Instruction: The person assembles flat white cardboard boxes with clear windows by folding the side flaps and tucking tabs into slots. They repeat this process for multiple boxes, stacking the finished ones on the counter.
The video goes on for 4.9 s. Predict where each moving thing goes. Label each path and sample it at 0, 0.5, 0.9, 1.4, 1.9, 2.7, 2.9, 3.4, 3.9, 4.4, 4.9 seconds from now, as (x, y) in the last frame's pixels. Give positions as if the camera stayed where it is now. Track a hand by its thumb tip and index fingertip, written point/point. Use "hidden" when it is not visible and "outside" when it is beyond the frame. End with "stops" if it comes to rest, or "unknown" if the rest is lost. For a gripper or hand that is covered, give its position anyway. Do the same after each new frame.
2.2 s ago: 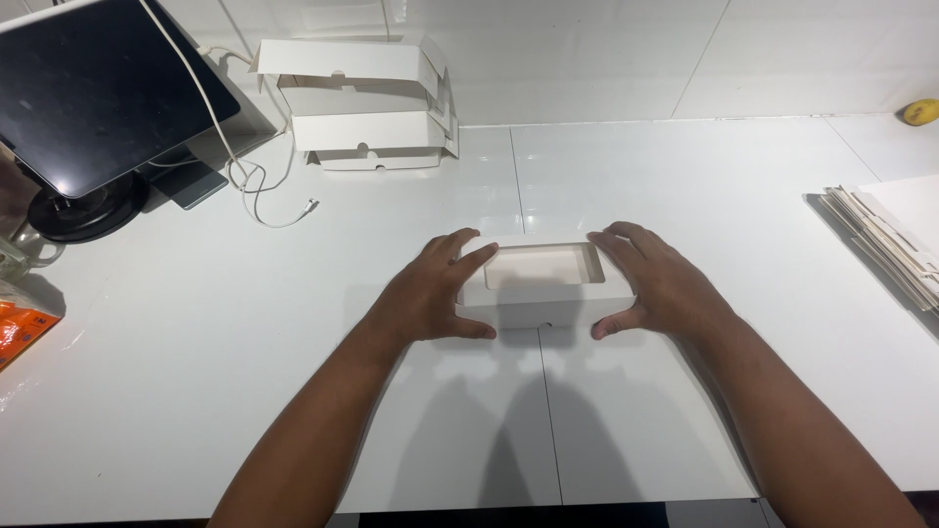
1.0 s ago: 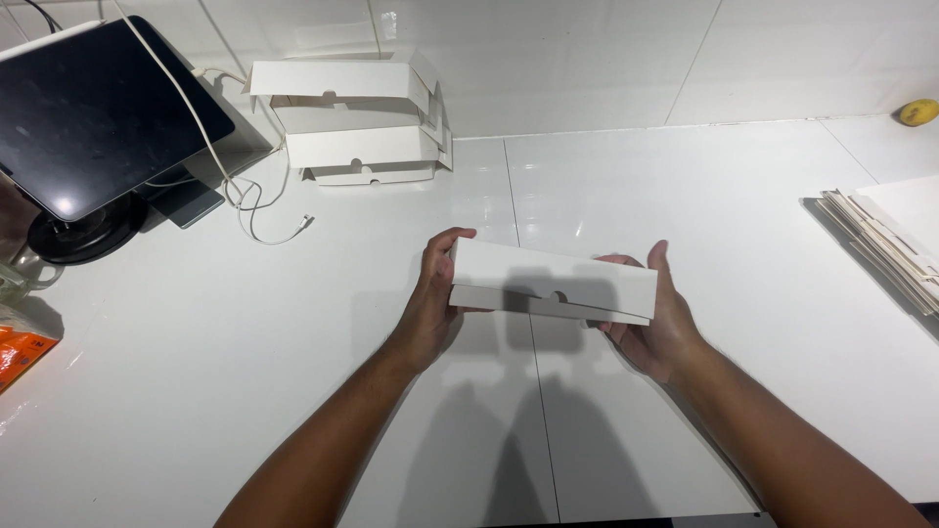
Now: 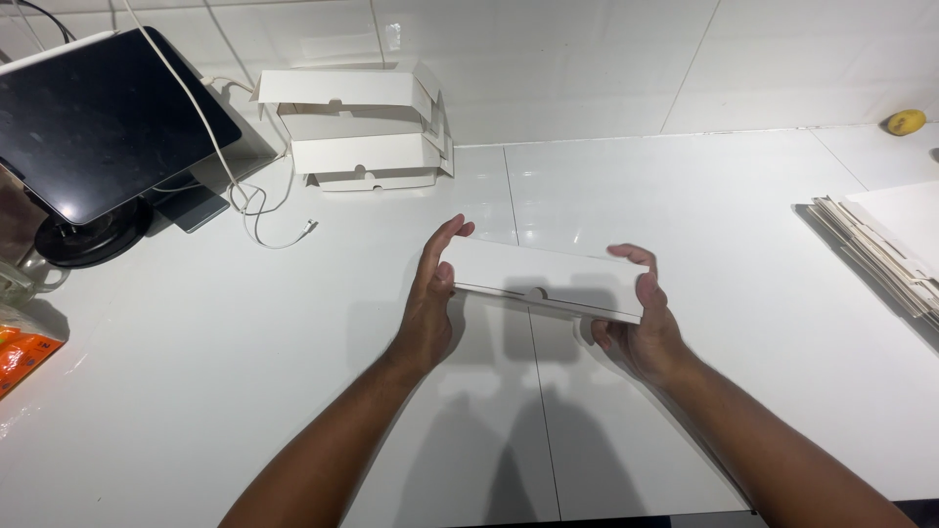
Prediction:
assembled white cardboard box with window: (544, 279) (534, 277) (542, 269) (538, 290) (435, 102) (369, 50) (373, 52) (374, 50) (413, 59) stops
white cardboard box blank with window: (898, 224) (898, 224) (898, 224) (898, 224) (898, 224) (898, 224) (898, 224) (898, 224) (898, 224) (898, 224) outside
left hand: (437, 264)/(457, 218) (429, 289)/(433, 207) (452, 274)/(443, 220) (498, 300)/(506, 237) (371, 126)/(416, 99) (346, 106)/(355, 70) (317, 100)/(350, 58) (329, 121)/(325, 48) (337, 110)/outside (501, 329)/(516, 269) (478, 317)/(481, 287)
right hand: (653, 273)/(612, 255) (616, 336)/(626, 245) (620, 309)/(619, 263) (586, 335)/(613, 270) (583, 298)/(615, 234) (560, 300)/(571, 246) (559, 301)/(568, 247) (557, 304)/(566, 250) (556, 301)/(567, 250) (562, 286)/(591, 226) outside

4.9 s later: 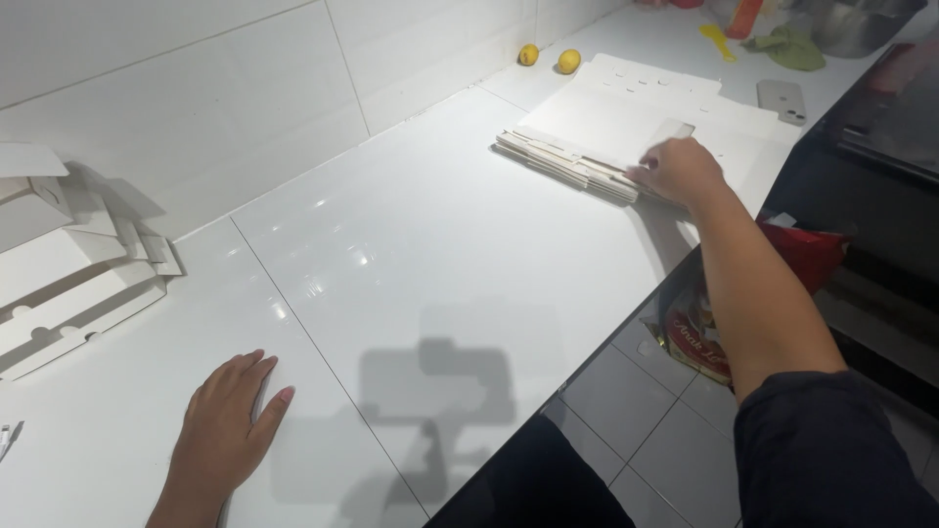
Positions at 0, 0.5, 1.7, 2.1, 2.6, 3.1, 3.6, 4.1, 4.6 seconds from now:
white cardboard box blank with window: (653, 132) (664, 126) outside (325, 382) (284, 350) (208, 333) (210, 326) (207, 322) (224, 309)
left hand: (282, 394)/(274, 362) (281, 396)/(275, 370) (256, 379)/(260, 358) (232, 395)/(246, 378) (256, 409)/(232, 380) (220, 388)/(164, 381) (247, 412)/(182, 386) (334, 395)/(282, 368) (316, 405)/(300, 374)
right hand: (627, 172)/(647, 170) (679, 161)/(673, 162) outside/(659, 9) (478, 250)/(470, 236) (420, 226)/(402, 211) (397, 291)/(387, 234) (420, 316)/(411, 262) (388, 335)/(392, 318) (399, 326)/(386, 302)

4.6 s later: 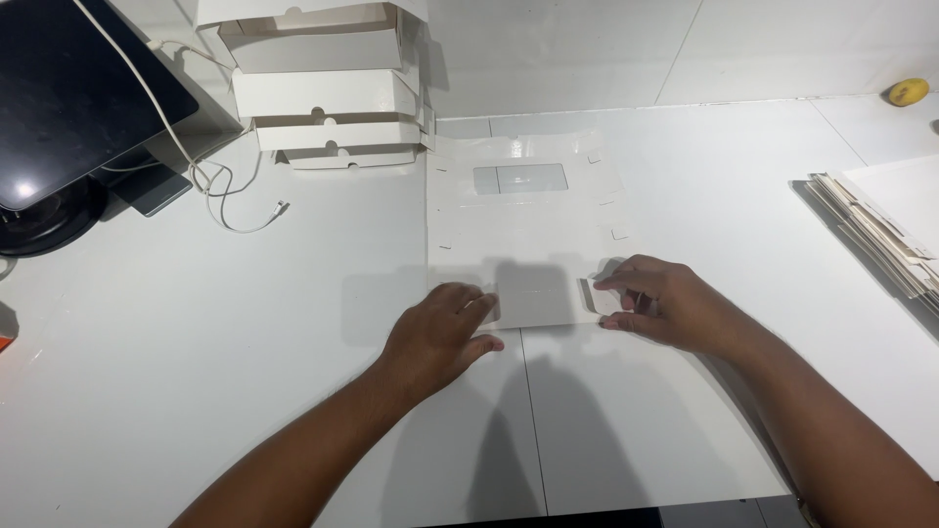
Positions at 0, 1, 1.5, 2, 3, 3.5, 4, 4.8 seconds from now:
white cardboard box blank with window: (524, 235) (506, 245) (504, 240) (508, 237) (537, 218) (545, 225) (537, 233) (536, 233)
left hand: (493, 343)/(492, 306) (444, 306)/(447, 307) (490, 327)/(454, 286) (488, 307)/(468, 294) (473, 273)/(443, 248) (476, 276)/(461, 226) (544, 397)/(526, 298) (541, 395)/(523, 298)
right hand: (607, 324)/(602, 290) (626, 287)/(621, 291) (573, 312)/(591, 258) (577, 304)/(611, 297) (581, 273)/(620, 273) (582, 286)/(637, 263) (518, 386)/(519, 296) (566, 323)/(618, 248)

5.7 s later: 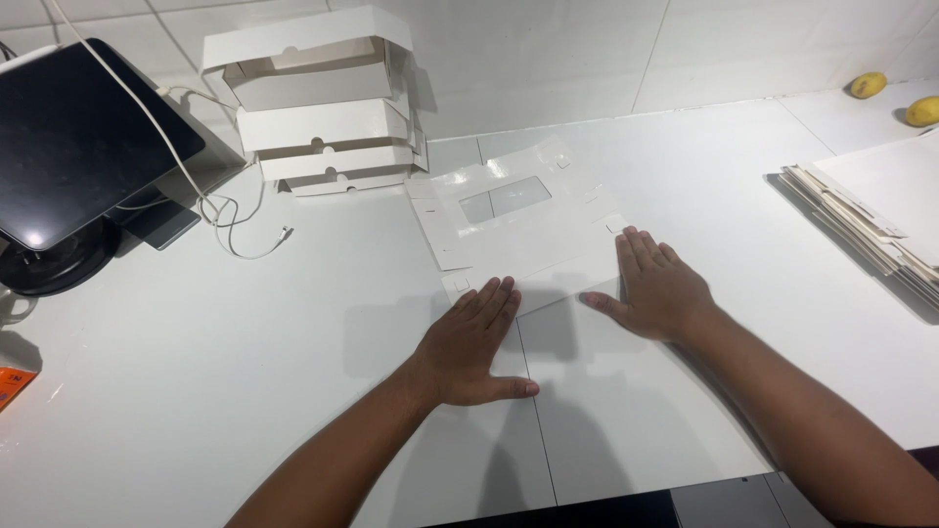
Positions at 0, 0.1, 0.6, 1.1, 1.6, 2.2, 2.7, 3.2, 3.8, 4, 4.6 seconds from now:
left hand: (539, 388)/(517, 299) (540, 389)/(517, 298) (541, 397)/(521, 300) (497, 330)/(497, 280) (461, 313)/(477, 309) (445, 315)/(471, 304) (457, 296)/(466, 272) (459, 290)/(449, 276) (484, 282)/(473, 246) (570, 308)/(548, 283) (560, 282)/(563, 271)
right hand: (585, 291)/(623, 244) (571, 300)/(620, 250) (517, 375)/(532, 287) (612, 287)/(616, 243) (624, 277)/(611, 279) (642, 291)/(621, 286) (607, 282)/(601, 247) (605, 259)/(609, 239) (594, 282)/(594, 273) (582, 296)/(581, 284) (586, 308)/(600, 264)

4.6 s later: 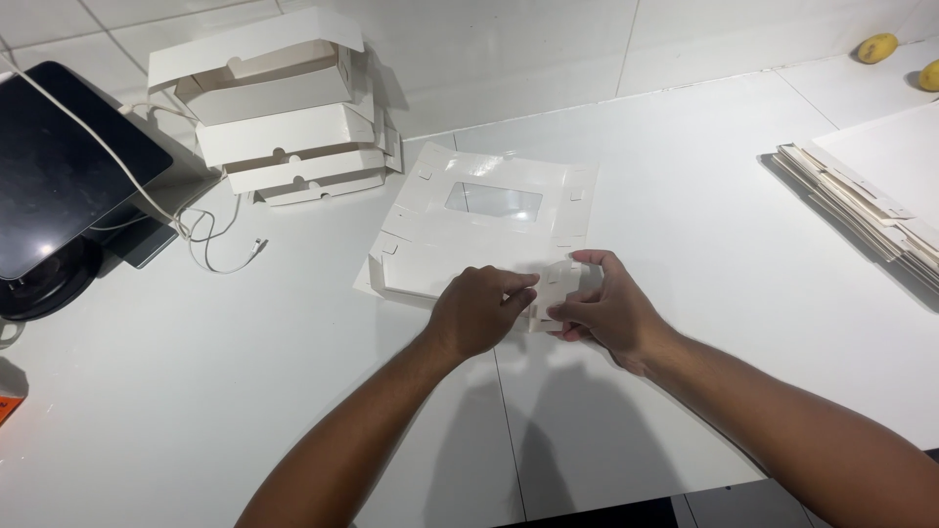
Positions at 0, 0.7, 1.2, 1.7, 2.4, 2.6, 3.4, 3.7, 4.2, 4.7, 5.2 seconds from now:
white cardboard box blank with window: (481, 239) (488, 241) (493, 242) (493, 236) (491, 229) (473, 226) (462, 290) (451, 284) (438, 290) (427, 297) (421, 297)
left hand: (527, 288)/(533, 275) (538, 304)/(542, 286) (532, 307)/(533, 289) (524, 302)/(525, 288) (494, 337)/(499, 273) (418, 345)/(444, 317) (557, 386)/(565, 333) (535, 362)/(538, 326) (533, 354)/(531, 289) (518, 318)/(518, 321) (525, 302)/(510, 333)
right hand: (555, 315)/(574, 266) (556, 308)/(577, 281) (558, 309)/(568, 286) (565, 309)/(559, 297) (578, 274)/(572, 255) (603, 257)/(590, 237) (593, 280)/(560, 260) (577, 312)/(565, 303) (552, 301)/(552, 294) (552, 322)/(542, 302) (540, 319)/(539, 305)

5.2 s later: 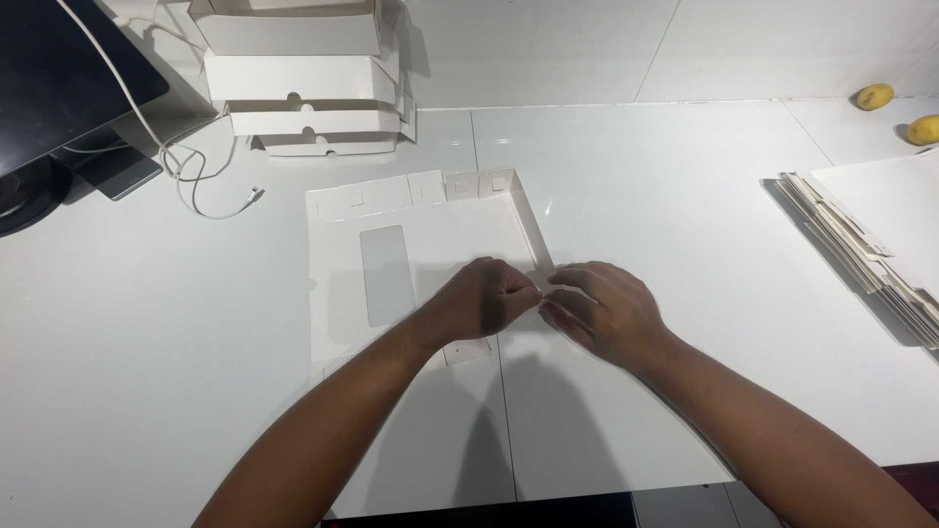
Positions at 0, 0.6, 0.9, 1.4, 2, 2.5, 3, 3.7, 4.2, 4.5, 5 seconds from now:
white cardboard box blank with window: (430, 271) (427, 270) (428, 271) (425, 272) (424, 272) (425, 270) (419, 271) (416, 280) (514, 264) (497, 247) (495, 248)
left hand: (533, 290)/(516, 318) (529, 286)/(512, 314) (530, 288)/(512, 319) (530, 285)/(516, 316) (532, 294)/(512, 321) (537, 297)/(518, 320) (531, 294)/(517, 315) (528, 325)/(530, 322) (511, 345)/(507, 356) (439, 310)/(459, 266) (435, 294)/(423, 252)
right hand: (548, 308)/(549, 294) (543, 312)/(556, 317) (544, 314)/(552, 316) (534, 308)/(543, 312) (533, 307)/(543, 306) (539, 309)/(544, 305) (539, 312)/(536, 305) (537, 311)/(555, 301) (641, 220)/(642, 226) (597, 258)/(617, 237) (575, 271)/(573, 237)

